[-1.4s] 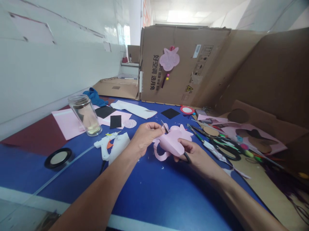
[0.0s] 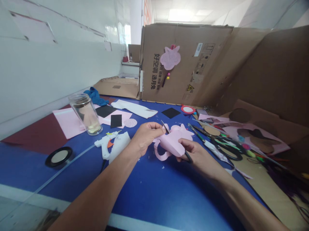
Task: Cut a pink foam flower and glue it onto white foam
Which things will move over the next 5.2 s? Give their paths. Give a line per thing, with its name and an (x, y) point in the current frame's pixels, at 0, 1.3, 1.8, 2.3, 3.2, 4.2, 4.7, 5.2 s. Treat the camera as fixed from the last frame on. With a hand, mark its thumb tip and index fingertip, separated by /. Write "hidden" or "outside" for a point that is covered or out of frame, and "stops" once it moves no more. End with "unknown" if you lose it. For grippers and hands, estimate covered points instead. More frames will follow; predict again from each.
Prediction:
pink foam flower cutout: (170, 143) (168, 144) (166, 146) (166, 145) (166, 145) (162, 147) stops
black-handled scissors: (183, 151) (181, 147) (179, 147) (180, 148) (180, 146) stops

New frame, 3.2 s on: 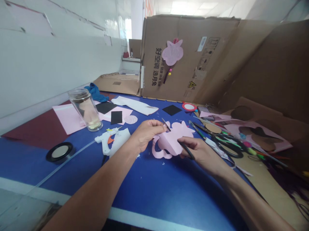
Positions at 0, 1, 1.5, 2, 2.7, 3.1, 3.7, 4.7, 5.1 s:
pink foam flower cutout: (167, 142) (162, 143) (162, 143) (162, 143) (163, 143) (161, 144) (161, 145) (161, 137) (159, 136)
right hand: (174, 150)/(176, 151) (174, 149)/(180, 155) (174, 150)/(175, 153) (173, 150)/(177, 154) (174, 148)/(182, 155) (174, 150)/(176, 154) (173, 151)/(176, 154) (174, 145)/(181, 153) (175, 146)/(171, 145)

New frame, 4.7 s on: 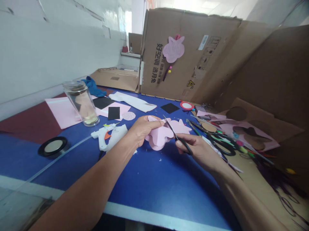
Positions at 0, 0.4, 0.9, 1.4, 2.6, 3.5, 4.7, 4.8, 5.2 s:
pink foam flower cutout: (158, 133) (157, 133) (156, 134) (154, 134) (169, 118) (163, 116) (160, 122) stops
black-handled scissors: (177, 137) (176, 138) (175, 138) (175, 139) (185, 127) (180, 129) (178, 132) stops
left hand: (164, 124)/(162, 123) (164, 124)/(162, 124) (163, 124)/(161, 125) (162, 126)/(160, 126) (171, 131)/(168, 132) (165, 119)/(161, 118) (164, 120)/(165, 118) stops
right hand: (172, 141)/(178, 150) (173, 143)/(168, 142) (173, 143)/(167, 141) (174, 145)/(167, 142) (183, 130)/(179, 133) (179, 133)/(172, 132) (176, 137)/(169, 135) stops

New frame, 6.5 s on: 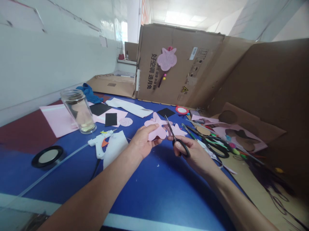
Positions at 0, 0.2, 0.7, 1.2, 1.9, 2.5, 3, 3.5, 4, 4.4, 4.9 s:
pink foam flower cutout: (155, 127) (158, 126) (161, 124) (158, 119) (150, 115) (153, 118) (153, 119) stops
black-handled scissors: (174, 138) (175, 136) (177, 134) (175, 132) (170, 131) (172, 134) stops
left hand: (159, 125)/(160, 124) (160, 128)/(162, 123) (165, 145)/(169, 131) (174, 134)/(168, 126) (159, 117)/(153, 114) (163, 118)/(158, 116) (163, 120)/(159, 117) stops
right hand: (173, 143)/(166, 140) (173, 140)/(168, 139) (175, 138)/(176, 145) (172, 136)/(166, 135) (168, 136)/(162, 135) (172, 138)/(164, 137) (173, 139)/(165, 139) stops

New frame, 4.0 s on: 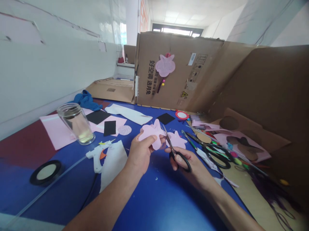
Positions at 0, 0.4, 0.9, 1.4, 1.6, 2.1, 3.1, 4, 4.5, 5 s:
left hand: (160, 135)/(156, 130) (159, 136)/(156, 131) (159, 136)/(155, 130) (160, 134)/(155, 130) (157, 134)/(153, 131) (164, 137)/(160, 138) (159, 134)/(155, 133) stops
right hand: (174, 156)/(164, 153) (174, 156)/(164, 153) (173, 156)/(163, 153) (170, 158)/(162, 154) (168, 158)/(161, 154) (169, 158)/(162, 154) (171, 161)/(162, 157) (169, 162)/(161, 156) (168, 163)/(161, 157) (167, 164)/(161, 159)

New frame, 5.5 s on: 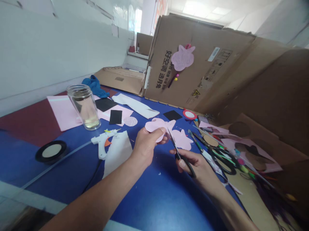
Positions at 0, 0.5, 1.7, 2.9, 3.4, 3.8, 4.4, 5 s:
pink foam flower cutout: (159, 128) (159, 128) (156, 134) (156, 133) (157, 133) (159, 134) stops
left hand: (167, 128)/(165, 128) (167, 128)/(164, 127) (162, 132)/(160, 130) (162, 134)/(159, 130) (162, 134)/(159, 130) (164, 134)/(162, 132) (164, 133)/(164, 131) (165, 134)/(164, 132)

